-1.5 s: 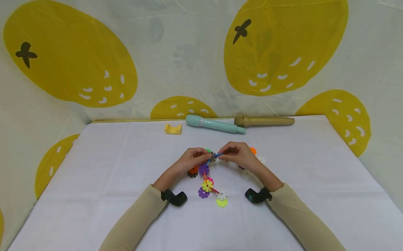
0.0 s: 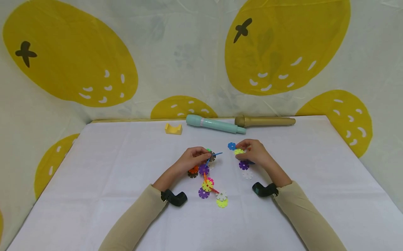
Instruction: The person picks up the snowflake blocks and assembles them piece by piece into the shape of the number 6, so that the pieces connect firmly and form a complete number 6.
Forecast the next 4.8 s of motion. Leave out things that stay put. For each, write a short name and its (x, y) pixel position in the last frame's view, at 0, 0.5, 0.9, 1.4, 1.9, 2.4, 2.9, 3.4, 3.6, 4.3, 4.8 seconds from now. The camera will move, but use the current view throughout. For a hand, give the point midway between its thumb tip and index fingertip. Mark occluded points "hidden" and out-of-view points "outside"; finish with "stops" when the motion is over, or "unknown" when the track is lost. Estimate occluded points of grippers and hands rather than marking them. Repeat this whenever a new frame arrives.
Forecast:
multicolored snowflake block chain: (205, 172) (204, 168) (204, 170) (205, 171) (206, 172) (205, 170) (204, 175) (205, 181) stops
blue snowflake block: (219, 153) (215, 149) (216, 151) (218, 153) (218, 154) (217, 152) (212, 155) (209, 161) stops
neon yellow snowflake block: (239, 152) (236, 152) (232, 152) (226, 151) (225, 154) (224, 151) (218, 151) (215, 156) stops
right hand: (241, 152) (240, 150) (237, 149) (230, 148) (228, 150) (227, 148) (225, 150) (223, 153) (225, 152) (234, 149) (236, 148)

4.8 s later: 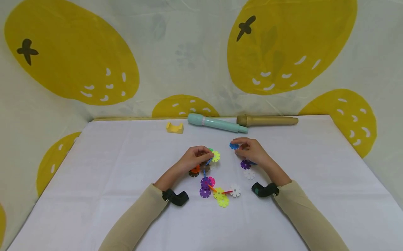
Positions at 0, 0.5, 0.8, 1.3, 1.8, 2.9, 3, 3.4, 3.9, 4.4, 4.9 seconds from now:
neon yellow snowflake block: (215, 156) (215, 156) (215, 156) (215, 156) (214, 157) (217, 155) (215, 154) (210, 148) (210, 151) stops
blue snowflake block: (234, 146) (236, 151) (236, 152) (228, 152) (224, 155) (223, 154) (222, 153) (216, 145) (217, 149) stops
left hand: (217, 156) (216, 156) (216, 156) (216, 156) (216, 156) (217, 156) (217, 155) (211, 149) (213, 151) stops
right hand: (238, 148) (237, 153) (237, 155) (232, 154) (228, 158) (228, 156) (229, 155) (232, 154) (242, 162) (247, 165) (246, 165)

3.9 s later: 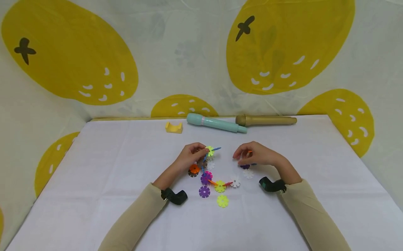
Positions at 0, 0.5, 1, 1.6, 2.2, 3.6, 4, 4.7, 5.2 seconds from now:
multicolored snowflake block chain: (205, 178) (206, 179) (206, 179) (207, 180) (208, 180) (207, 180) (208, 180) (209, 183) (209, 186)
blue snowflake block: (205, 158) (205, 159) (206, 159) (206, 160) (207, 161) (205, 160) (208, 160) (204, 163) (201, 169)
neon yellow snowflake block: (210, 151) (211, 152) (211, 153) (211, 153) (212, 154) (211, 154) (213, 153) (209, 156) (204, 161)
blue snowflake block: (217, 149) (218, 150) (218, 151) (218, 151) (219, 153) (218, 153) (219, 151) (214, 151) (212, 155)
purple snowflake block: (245, 165) (244, 163) (242, 163) (233, 157) (228, 152) (225, 152) (226, 150) (220, 148) (216, 152)
right hand: (241, 162) (247, 165) (245, 165) (237, 154) (233, 148) (229, 148) (230, 145) (227, 146) (223, 151)

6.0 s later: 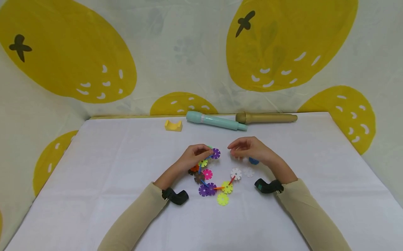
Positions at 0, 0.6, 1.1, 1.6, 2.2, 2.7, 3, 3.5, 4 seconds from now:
orange snowflake block: (254, 148) (253, 148) (252, 148) (254, 148) (254, 148) (239, 149) (233, 150) (224, 153) (222, 154)
right hand: (235, 152) (247, 150) (253, 149) (256, 149) (256, 149) (245, 149) (239, 151) (230, 155) (228, 156)

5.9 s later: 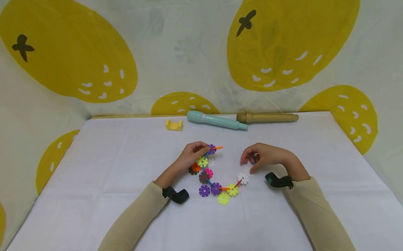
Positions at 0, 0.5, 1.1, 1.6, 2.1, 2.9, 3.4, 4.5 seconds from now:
white snowflake block: (248, 171) (248, 171) (248, 167) (239, 158) (231, 152) (228, 151) (227, 152) (218, 143)
right hand: (250, 169) (251, 170) (251, 169) (244, 159) (236, 153) (232, 148) (230, 149) (249, 155)

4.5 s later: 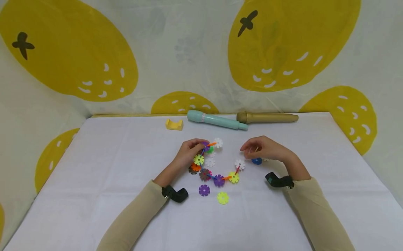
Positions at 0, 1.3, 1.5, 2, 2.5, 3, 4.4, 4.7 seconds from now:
multicolored snowflake block chain: (215, 178) (215, 182) (215, 183) (216, 182) (216, 182) (217, 186) (224, 189) (224, 190)
blue snowflake block: (201, 167) (201, 174) (201, 174) (201, 174) (202, 174) (203, 179) (210, 186) (210, 187)
neon yellow snowflake block: (199, 160) (198, 166) (198, 166) (199, 166) (198, 166) (199, 172) (205, 180) (205, 181)
purple snowflake block: (206, 148) (205, 155) (205, 155) (205, 154) (205, 154) (204, 159) (206, 165) (204, 165)
orange snowflake block: (212, 144) (211, 149) (211, 149) (212, 149) (212, 149) (210, 152) (209, 158) (207, 158)
white snowflake block: (218, 143) (218, 148) (218, 148) (218, 148) (218, 147) (216, 149) (214, 152) (213, 153)
blue snowflake block: (257, 160) (251, 157) (246, 156) (231, 150) (226, 150) (225, 150) (222, 152) (220, 152)
left hand: (210, 144) (214, 148) (214, 148) (214, 147) (214, 147) (214, 151) stops
right hand: (249, 155) (254, 158) (249, 156) (236, 151) (232, 153) (229, 153) (232, 154) (239, 154)

